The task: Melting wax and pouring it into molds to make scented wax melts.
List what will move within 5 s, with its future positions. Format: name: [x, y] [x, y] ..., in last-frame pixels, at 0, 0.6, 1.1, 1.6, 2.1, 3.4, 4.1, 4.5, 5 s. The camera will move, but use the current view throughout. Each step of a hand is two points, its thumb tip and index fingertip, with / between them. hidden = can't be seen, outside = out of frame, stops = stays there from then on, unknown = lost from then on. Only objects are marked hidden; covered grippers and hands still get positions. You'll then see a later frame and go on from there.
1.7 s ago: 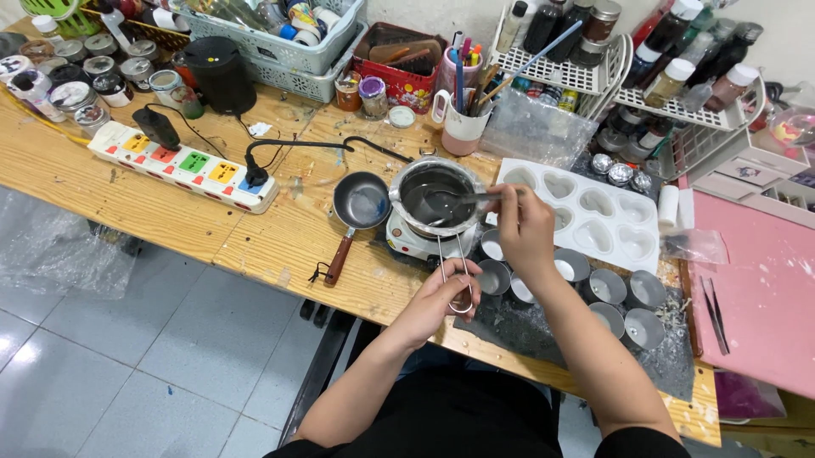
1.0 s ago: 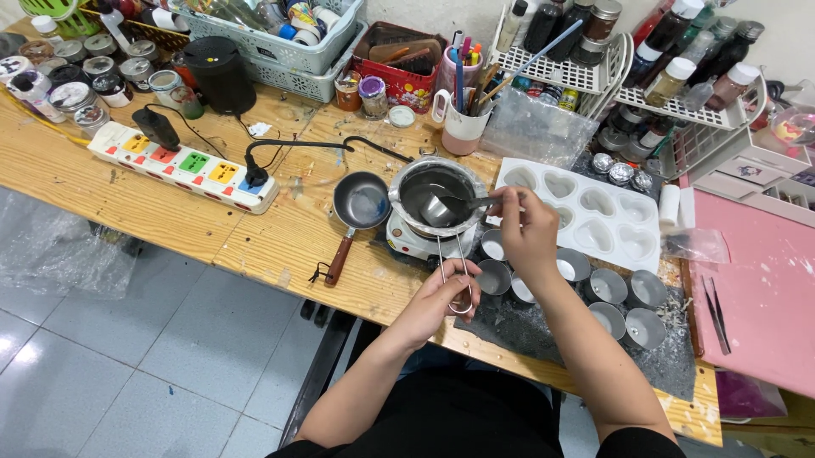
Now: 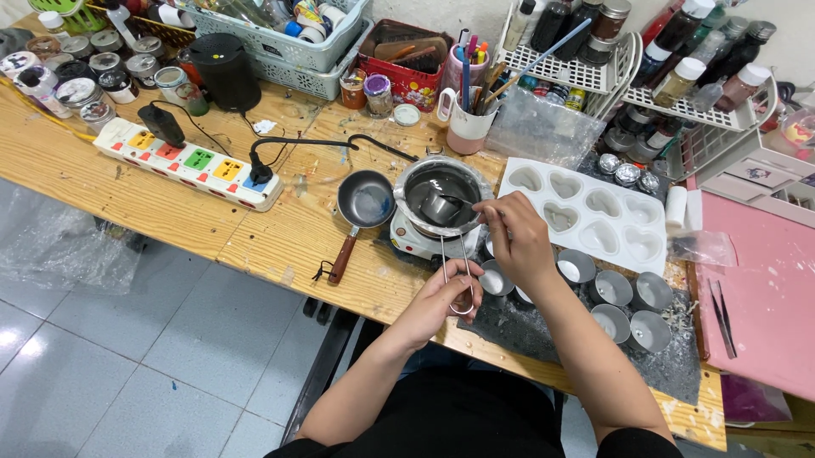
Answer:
metal spoon: [466, 205] [475, 210] [492, 184] [478, 194] [482, 204] stops
metal tweezers: [722, 318] [722, 318] [722, 318] [722, 318] [722, 318] [512, 204] [445, 171] [461, 197] [482, 229]
small metal cup: [439, 206] [435, 212] [461, 182] [433, 206] [433, 206] [433, 206] [443, 206] [443, 203] [452, 204]
left hand: [467, 278]/[478, 275] [466, 278]/[479, 275] [465, 277]/[477, 274] [463, 276]/[475, 272] [458, 276]/[470, 269] [453, 273]/[467, 274] stops
right hand: [489, 207]/[481, 208] [511, 196]/[495, 201] [533, 187]/[518, 186] [498, 201]/[495, 188] [621, 267]/[623, 262] [511, 201]/[516, 196] [442, 174]/[441, 160] [469, 220]/[460, 209] [495, 256]/[476, 242]

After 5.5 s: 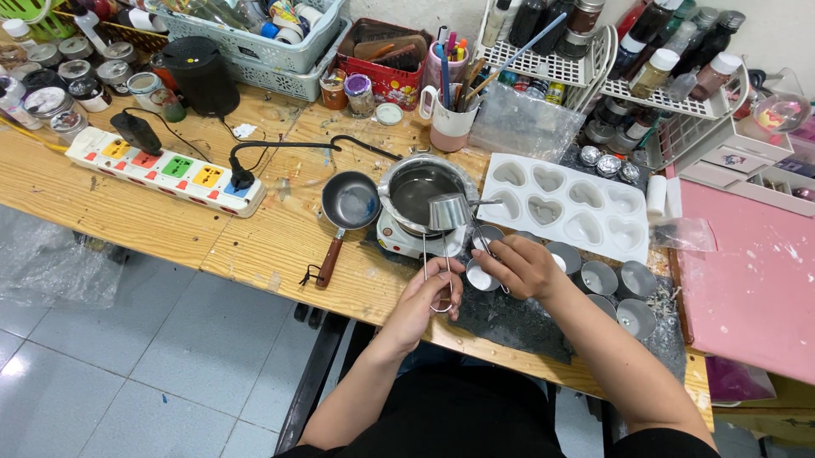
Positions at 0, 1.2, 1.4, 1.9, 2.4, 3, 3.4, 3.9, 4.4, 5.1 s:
metal tweezers: [485, 247] [510, 178] [541, 160] [641, 274] [678, 271] [705, 239] [505, 182] [507, 183] [741, 289] [741, 303]
small metal cup: [448, 211] [456, 178] [486, 167] [570, 282] [559, 295] stops
small metal cup: [597, 279] [597, 279] [597, 279] [597, 279] [597, 279] [601, 238] [448, 200] [417, 198] stops
left hand: [445, 272]/[461, 272] [447, 274]/[461, 273] [447, 273]/[462, 272] [441, 273]/[457, 271] [443, 274]/[458, 273] [442, 274]/[456, 273] [445, 279]/[459, 278] [443, 281]/[458, 276] [427, 277]/[450, 275] [445, 298]/[463, 280]
right hand: [488, 260]/[478, 249] [504, 176]/[504, 170] [529, 157]/[530, 153] [623, 271]/[623, 262] [652, 268]/[659, 261] [671, 232]/[676, 227] [482, 177]/[484, 169] [494, 189]/[498, 183] [682, 278]/[695, 273] [706, 307]/[724, 310]

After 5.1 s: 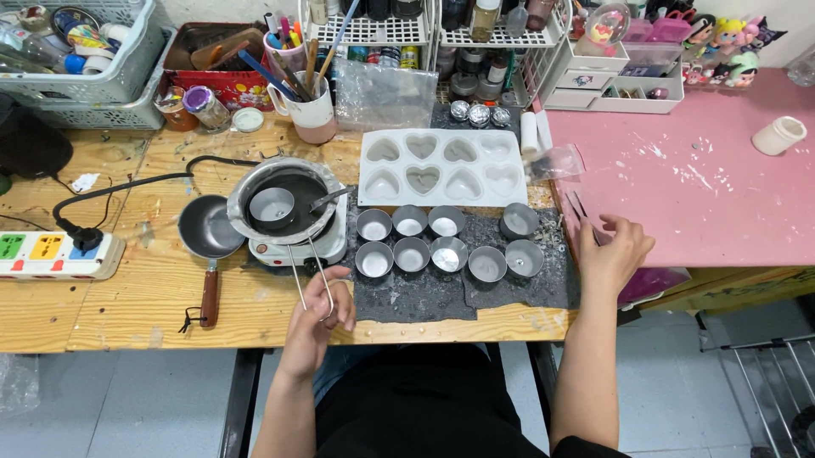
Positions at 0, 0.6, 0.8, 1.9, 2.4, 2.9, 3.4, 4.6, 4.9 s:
translucent gray wax piece: [460, 150] [460, 150] [460, 150] [460, 150] [458, 153] [471, 138] [442, 224] [438, 227] [435, 227]
left hand: [326, 298]/[348, 273] [447, 304]/[452, 276] [486, 264]/[477, 232] [485, 200]/[458, 165] [487, 199]/[458, 169] [474, 230]/[441, 187] [434, 212]/[431, 224] [433, 220]/[428, 215] [431, 220]/[427, 215]
right hand: [585, 224]/[599, 222] [491, 151]/[493, 138] [467, 138]/[471, 122] [452, 133]/[449, 117] [450, 147]/[458, 141] [481, 124]/[477, 127] [445, 210]/[443, 196] [328, 311]/[290, 296] [324, 305]/[282, 290]

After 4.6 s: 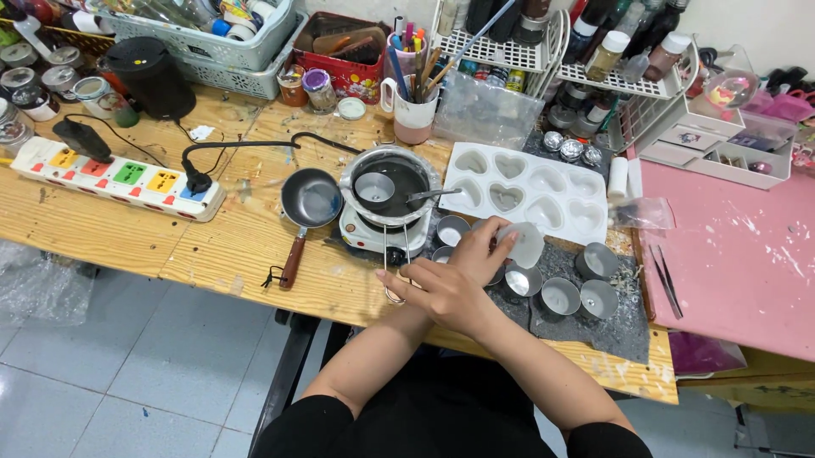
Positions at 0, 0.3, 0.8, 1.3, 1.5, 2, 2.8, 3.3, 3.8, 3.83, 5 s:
translucent gray wax piece: [521, 243] [519, 242] [526, 223] [521, 232] [521, 232] [530, 239] [530, 224] [530, 233] stops
left hand: [515, 235]/[510, 230] [514, 235]/[509, 230] [520, 214]/[513, 211] [520, 214]/[521, 224] [518, 213]/[520, 227] [527, 227]/[521, 225] [514, 216]/[516, 231] [538, 247]/[538, 232] [529, 234]/[530, 230] [530, 233]/[530, 233] [529, 244]/[536, 257]
right hand: [407, 295]/[381, 270] [403, 288]/[373, 264] [539, 212]/[539, 199] [531, 224]/[536, 235] [532, 225]/[538, 237] [547, 218]/[542, 259] [525, 240]/[542, 225] [539, 246]/[546, 228] [540, 251]/[541, 235] [540, 251]/[541, 235] [534, 245]/[546, 233]

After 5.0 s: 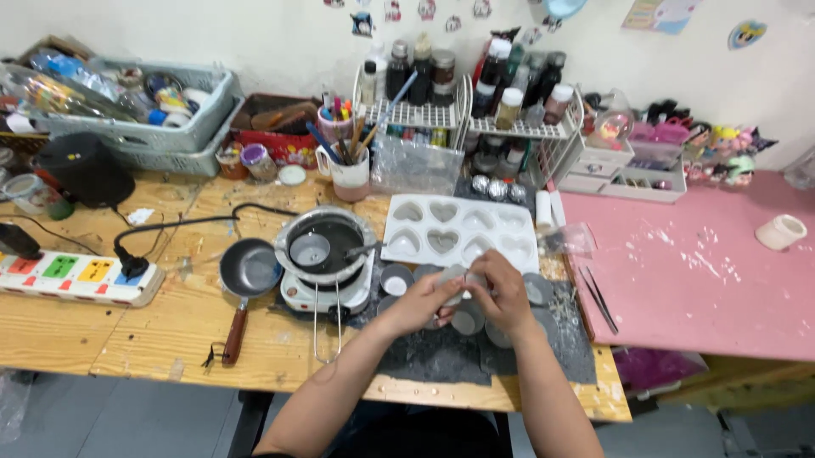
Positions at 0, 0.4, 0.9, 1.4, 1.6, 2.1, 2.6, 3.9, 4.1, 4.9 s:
translucent gray wax piece: [455, 279] [457, 281] [449, 276] [456, 286] [456, 282] [464, 295] [463, 291] stops
left hand: [460, 288]/[470, 299] [458, 277]/[465, 294] [461, 278]/[464, 289] [465, 294]/[466, 300] [458, 284]/[465, 301] [471, 309]/[464, 314] [457, 289]/[456, 315] [464, 291]/[456, 295] [463, 290]/[454, 300] [452, 270]/[453, 300]
right hand: [464, 288]/[472, 275] [461, 296]/[472, 281] [470, 278]/[470, 278] [477, 268]/[476, 275] [472, 275]/[469, 277] [475, 275]/[482, 300] [459, 299]/[471, 279] [479, 274]/[471, 292] [479, 277]/[471, 289] [472, 289]/[468, 282]

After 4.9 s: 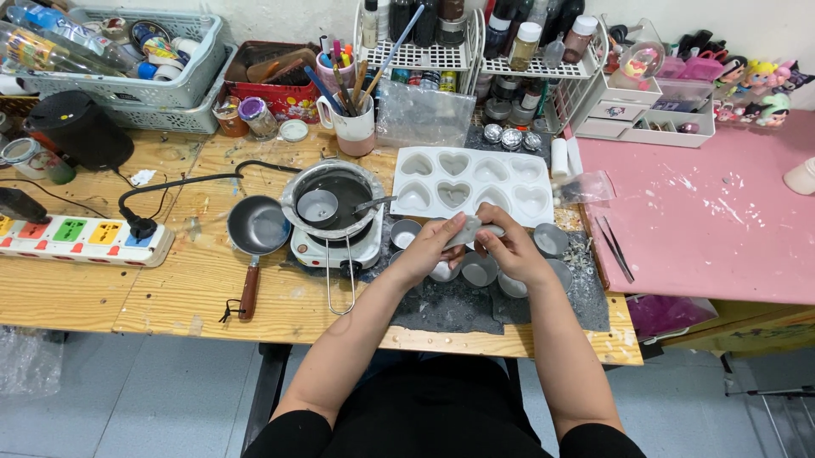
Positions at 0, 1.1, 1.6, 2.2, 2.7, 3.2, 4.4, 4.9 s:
left hand: [459, 215]/[461, 247] [452, 212]/[464, 228] [466, 228]/[461, 241] [460, 225]/[461, 241] [476, 260]/[464, 245] [477, 260]/[463, 249] [476, 242]/[462, 224] [472, 238]/[457, 229]
right hand: [481, 234]/[476, 228] [482, 219]/[478, 207] [484, 225]/[479, 235] [483, 222]/[478, 210] [487, 224]/[484, 237] [493, 208]/[492, 231] [359, 180]/[356, 165] [358, 180]/[356, 173]

